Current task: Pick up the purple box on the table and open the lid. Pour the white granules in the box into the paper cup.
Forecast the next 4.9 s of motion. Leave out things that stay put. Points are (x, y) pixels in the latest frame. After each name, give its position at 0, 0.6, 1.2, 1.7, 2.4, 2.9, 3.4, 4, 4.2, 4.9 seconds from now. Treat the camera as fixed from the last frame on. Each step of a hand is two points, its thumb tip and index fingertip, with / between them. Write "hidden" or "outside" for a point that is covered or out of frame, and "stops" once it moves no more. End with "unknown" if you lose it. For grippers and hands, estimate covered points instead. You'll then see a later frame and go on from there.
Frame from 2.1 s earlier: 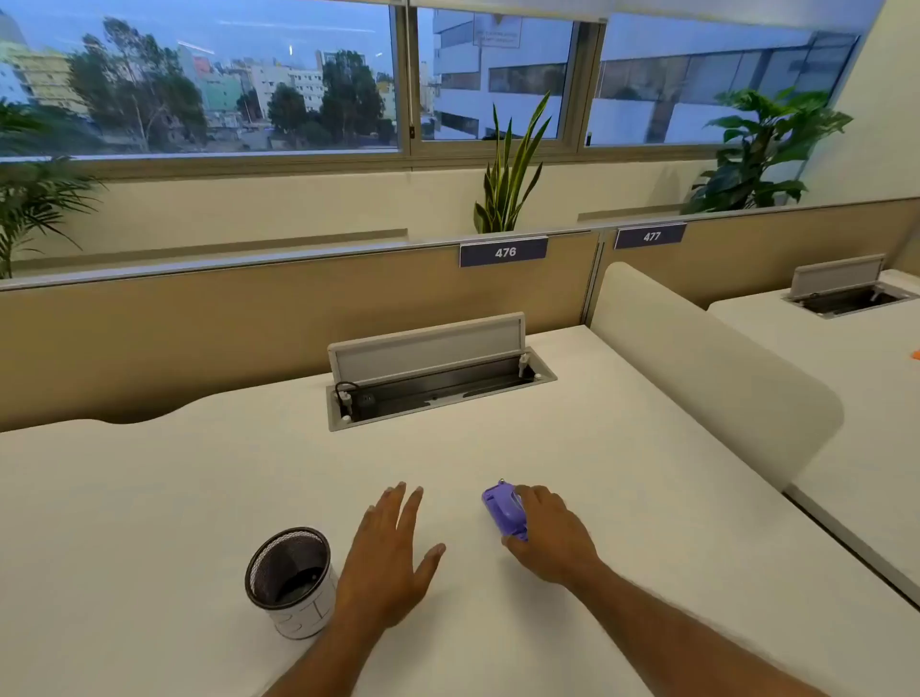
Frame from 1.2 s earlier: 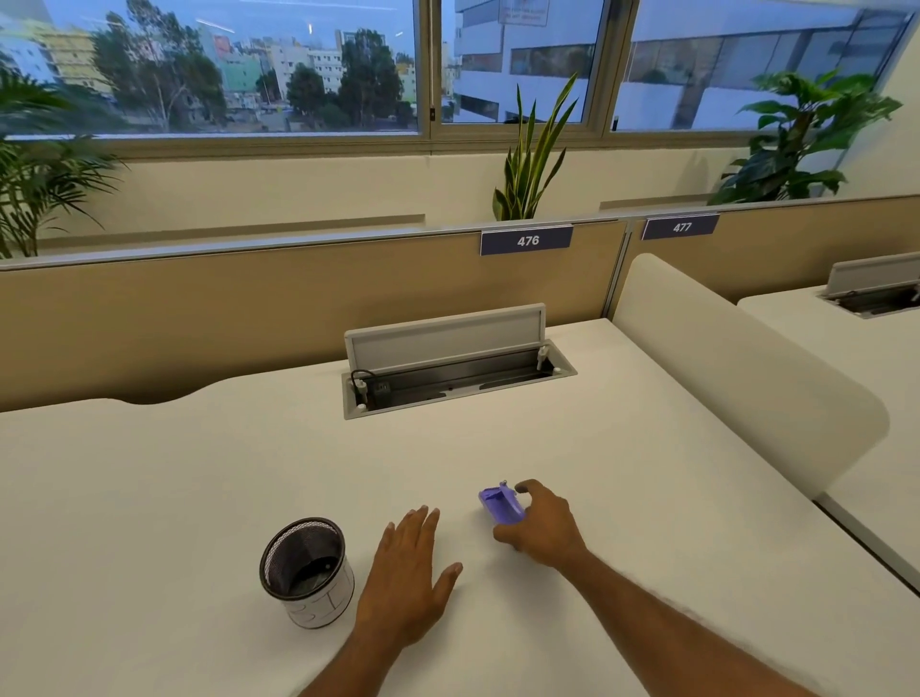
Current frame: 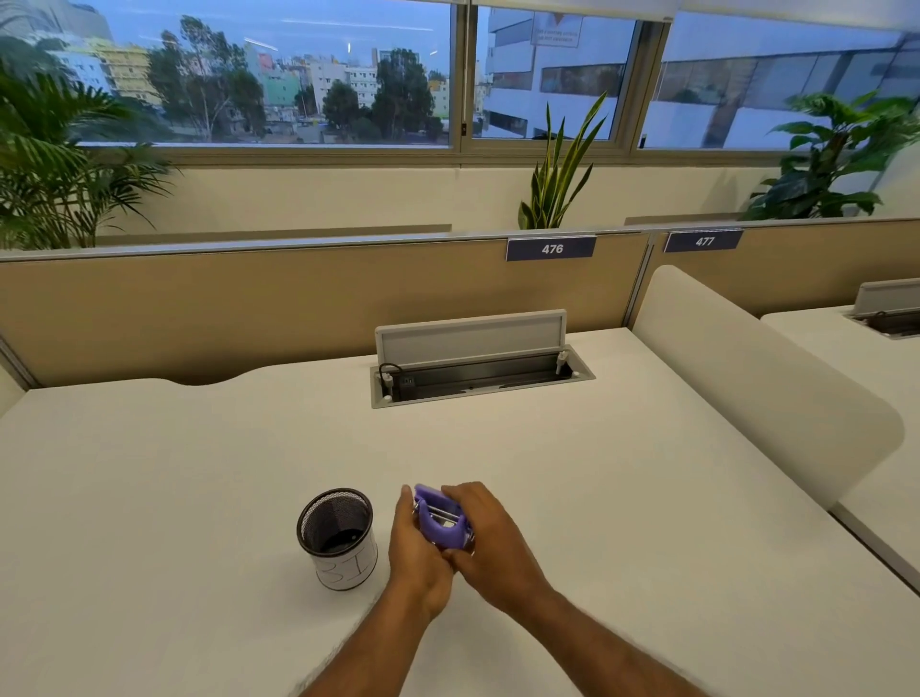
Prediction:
purple box (hole punch): (441, 517) (418, 521) (405, 513) (394, 516) (392, 509) (413, 511) (402, 512) (299, 497) (275, 489) (281, 480)
translucent plastic lid: hidden (415, 517) (401, 507) (390, 501) (384, 482) (405, 467) (428, 456) (445, 541) (446, 560) (442, 566)
left hand: (414, 490)/(444, 494) (379, 480)/(427, 474) (406, 486)/(423, 484) (405, 486)/(415, 489) (391, 481)/(408, 470) (381, 483)/(410, 468) (367, 485)/(393, 474) (248, 474)/(282, 466) (234, 468)/(260, 460) (247, 451)/(278, 447)
right hand: (431, 543)/(438, 491) (411, 540)/(409, 497) (407, 514)/(401, 487) (402, 517)/(400, 516) (388, 481)/(385, 473) (409, 437)/(409, 450) (442, 415)/(435, 421) (462, 519)/(447, 524) (460, 535)/(448, 535) (284, 450)/(272, 438)

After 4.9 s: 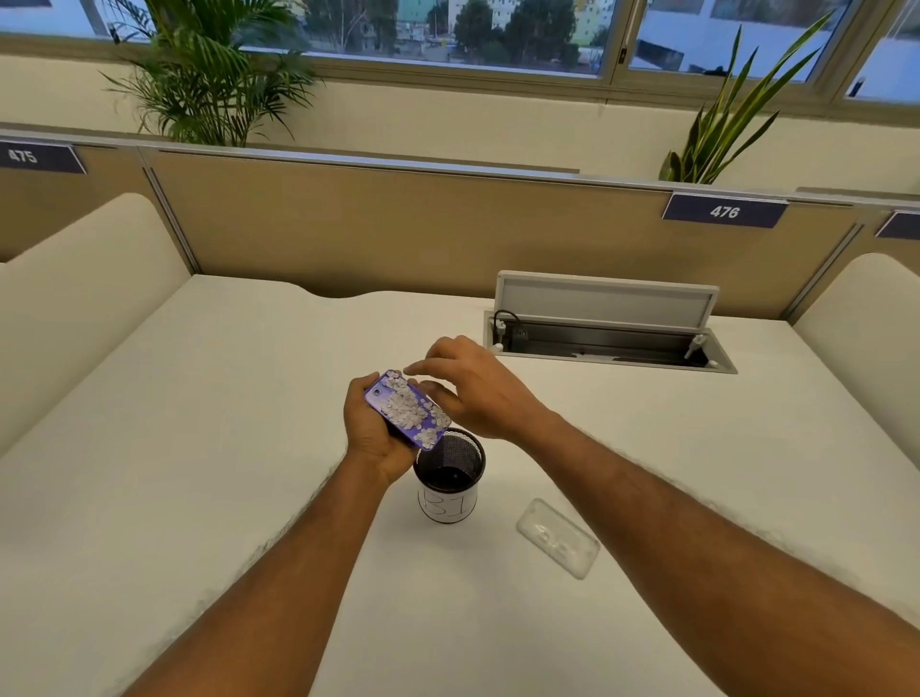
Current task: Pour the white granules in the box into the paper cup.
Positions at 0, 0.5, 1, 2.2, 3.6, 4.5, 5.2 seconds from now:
left hand: (380, 374)/(409, 377) (386, 372)/(417, 376) (386, 369)/(414, 375) (398, 371)/(425, 382) (406, 370)/(432, 379) (408, 371)/(430, 380) (415, 371)/(436, 381)
right hand: (418, 382)/(407, 367) (415, 392)/(406, 374) (433, 415)/(430, 399) (441, 419)/(444, 406) (446, 421)/(441, 403) (443, 434)/(444, 418) (438, 441)/(430, 431)

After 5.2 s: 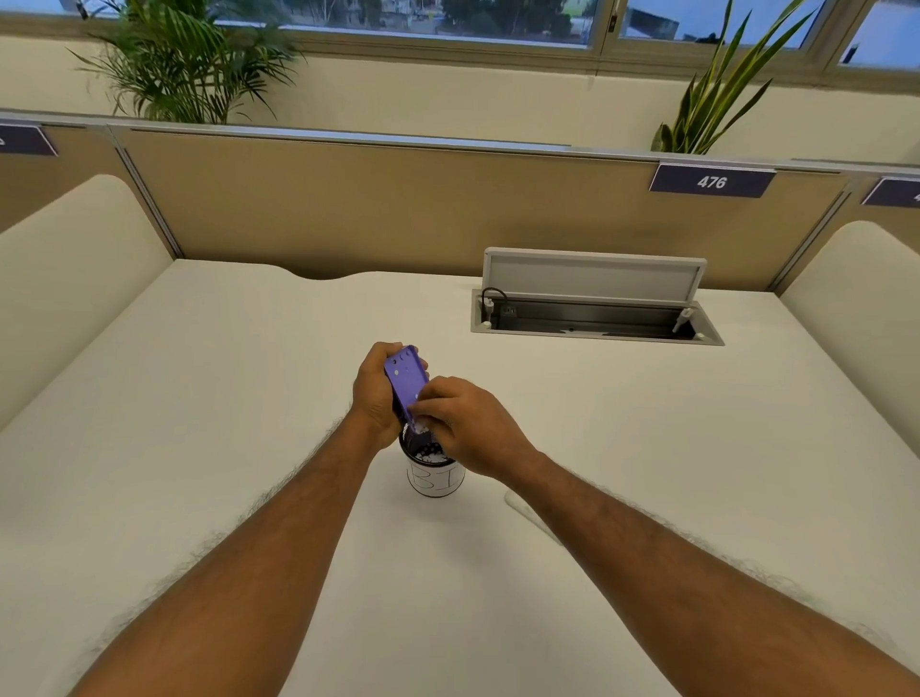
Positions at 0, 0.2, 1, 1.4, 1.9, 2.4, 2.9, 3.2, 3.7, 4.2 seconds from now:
purple box (hole punch): (408, 385) (409, 384) (413, 385) (419, 393) (421, 394) (425, 395) (430, 393) stops
left hand: (398, 348)/(420, 357) (397, 347)/(419, 356) (401, 347)/(419, 356) (410, 350)/(427, 360) (409, 353)/(427, 361) (419, 356)/(434, 367) (424, 358)/(435, 360) (425, 356)/(437, 360) (426, 358)/(435, 356) (440, 356)/(451, 359)
right hand: (422, 416)/(414, 406) (427, 407)/(417, 389) (436, 436)/(428, 427) (439, 422)/(432, 407) (443, 430)/(437, 416) (447, 425)/(438, 412) (448, 433)/(432, 415) (449, 430)/(439, 414) (442, 444)/(425, 425) (451, 434)/(437, 418)

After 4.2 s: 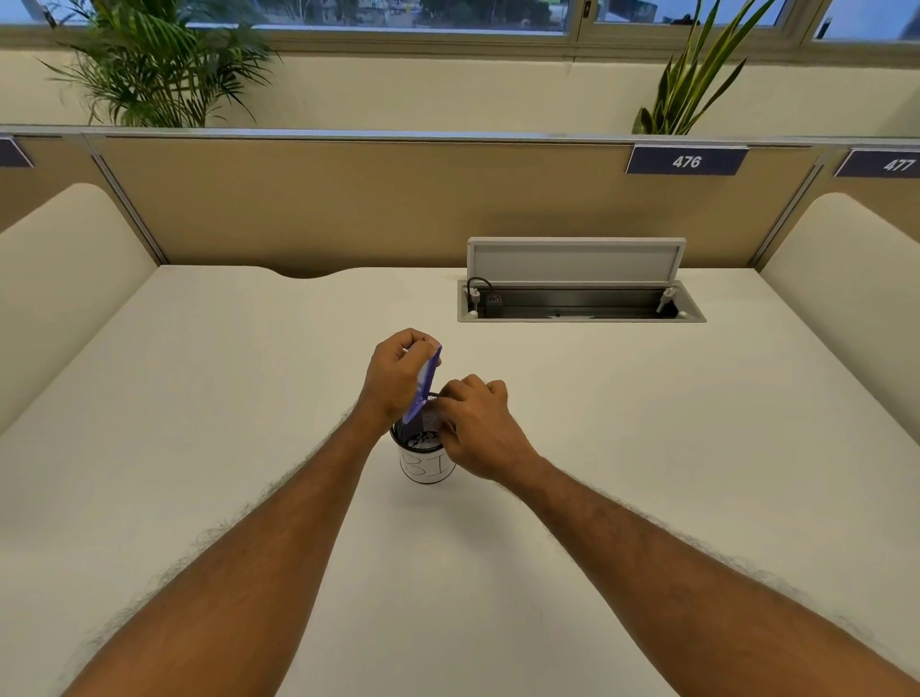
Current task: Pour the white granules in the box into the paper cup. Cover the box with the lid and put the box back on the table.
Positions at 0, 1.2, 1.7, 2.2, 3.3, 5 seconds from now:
purple box (hole punch): (421, 384) (396, 378) (393, 381) (396, 378) (496, 443) (504, 445)
translucent plastic lid: (518, 490) (518, 490) (518, 490) (525, 477) (591, 433) (512, 444)
left hand: (424, 344)/(435, 346) (375, 336)/(399, 342) (373, 340)/(397, 347) (368, 343)/(393, 347) (470, 396)/(496, 403) (502, 409)/(513, 423)
right hand: (439, 419)/(424, 405) (456, 401)/(445, 392) (462, 413)/(453, 409) (513, 490)/(523, 447) (563, 411)/(569, 394) (494, 442)/(484, 436)

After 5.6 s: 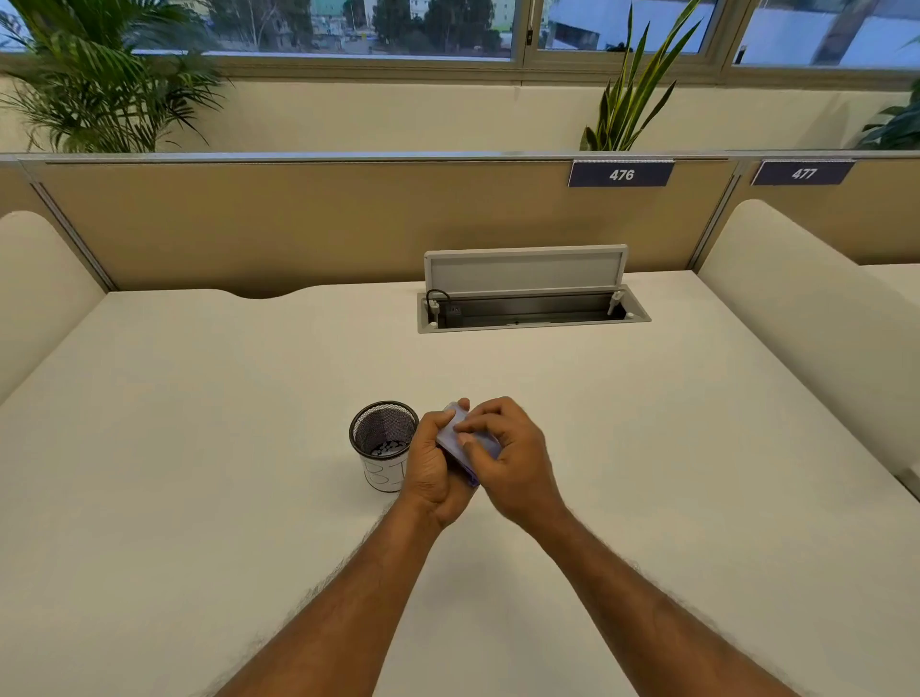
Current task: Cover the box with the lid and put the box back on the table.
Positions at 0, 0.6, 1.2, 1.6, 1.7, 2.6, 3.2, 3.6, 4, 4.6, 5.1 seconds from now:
purple box (hole punch): (466, 447) (461, 440) (460, 438) (459, 434) (461, 435) (464, 442) (493, 440) (498, 440) (499, 448) (515, 473) (548, 458)
left hand: (458, 410)/(473, 405) (440, 400)/(459, 393) (430, 396)/(449, 397) (435, 396)/(455, 398) (438, 399)/(460, 396) (442, 415)/(472, 406) (462, 413)/(471, 416) (484, 430)/(497, 425) (488, 442)/(503, 441) (510, 455)/(518, 454) (523, 427)/(527, 442)
right hand: (463, 435)/(457, 426) (496, 430)/(493, 451) (475, 459)/(481, 465) (468, 456)/(464, 448) (463, 451)/(459, 439) (480, 430)/(483, 431) (503, 418)/(498, 413) (511, 423)/(509, 418) (516, 437)/(509, 437) (529, 439)/(518, 448) (573, 448)/(563, 453)

